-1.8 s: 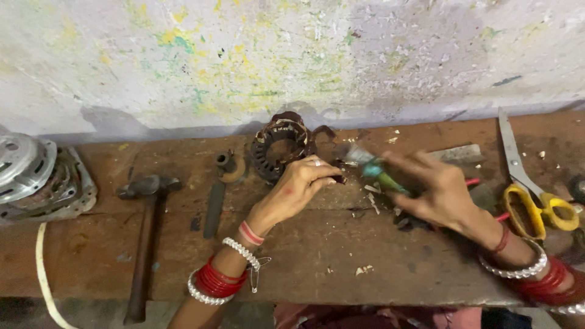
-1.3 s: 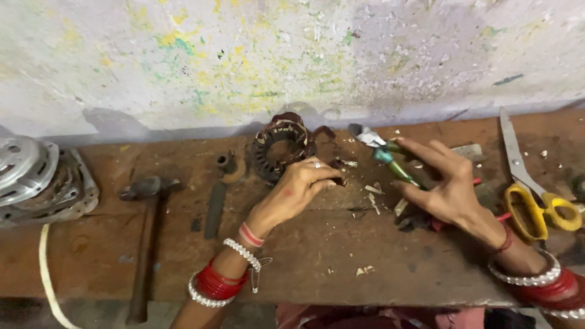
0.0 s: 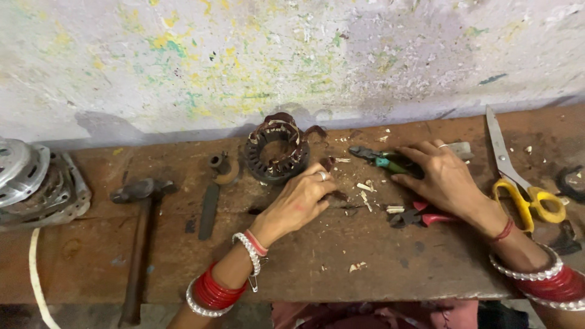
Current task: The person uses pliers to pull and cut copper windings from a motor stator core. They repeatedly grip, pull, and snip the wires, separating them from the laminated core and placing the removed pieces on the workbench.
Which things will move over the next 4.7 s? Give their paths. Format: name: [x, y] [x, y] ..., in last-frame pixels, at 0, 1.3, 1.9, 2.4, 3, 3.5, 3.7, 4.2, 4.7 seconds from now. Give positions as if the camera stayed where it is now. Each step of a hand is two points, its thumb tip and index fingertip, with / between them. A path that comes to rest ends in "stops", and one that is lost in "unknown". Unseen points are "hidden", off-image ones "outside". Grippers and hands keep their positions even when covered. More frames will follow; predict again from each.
green-handled pliers: [388, 161] [412, 166] [384, 161] [369, 156] [367, 161] [366, 159] [373, 143] [392, 135] [358, 160]
red-handled cutters: [430, 216] [350, 181] stops
left hand: [327, 204]/[335, 187] [326, 180]/[328, 167] [325, 188]/[333, 174] [322, 189]/[339, 174] [319, 194]/[337, 177] [323, 191]/[337, 176] stops
right hand: [398, 178]/[399, 148] [350, 176]/[363, 159] [397, 177]/[405, 147] [379, 176]/[378, 141] [378, 176]/[374, 140] [381, 173]/[379, 136] [379, 169]/[379, 132] [399, 161]/[383, 138] [398, 180]/[385, 148]

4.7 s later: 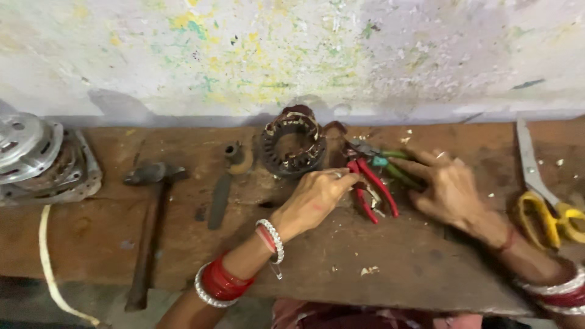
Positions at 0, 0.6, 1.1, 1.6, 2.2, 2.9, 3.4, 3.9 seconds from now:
green-handled pliers: [382, 159] [391, 160] [413, 146] [413, 152] [426, 166] stops
left hand: [345, 189]/[358, 177] [342, 191]/[357, 177] [344, 192]/[357, 180] [348, 173]/[354, 158] [348, 167]/[356, 161] [357, 186]/[361, 157] [360, 187]/[357, 151] [360, 180]/[363, 150]
right hand: [421, 182]/[411, 148] [431, 178]/[419, 133] [436, 172]/[422, 132] [445, 175]/[432, 137] [396, 189]/[388, 161] [396, 182]/[391, 176] [377, 202]/[378, 186] [385, 193]/[384, 181]

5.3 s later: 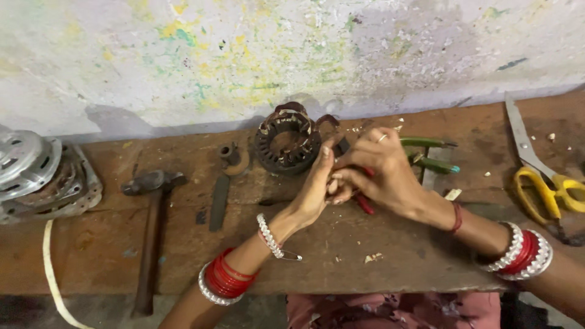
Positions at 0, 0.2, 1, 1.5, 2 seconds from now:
bundle of copper wire: [340, 175] [348, 163] [350, 170] [355, 173] [348, 160]
left hand: [325, 149]/[344, 134] [351, 168]/[351, 141] [345, 161]/[349, 177] [351, 171]/[350, 189] [331, 157]/[348, 170]
right hand: [339, 178]/[340, 161] [359, 156]/[365, 149] [354, 179]/[360, 163] [356, 183]/[362, 180] [366, 165]/[363, 160]

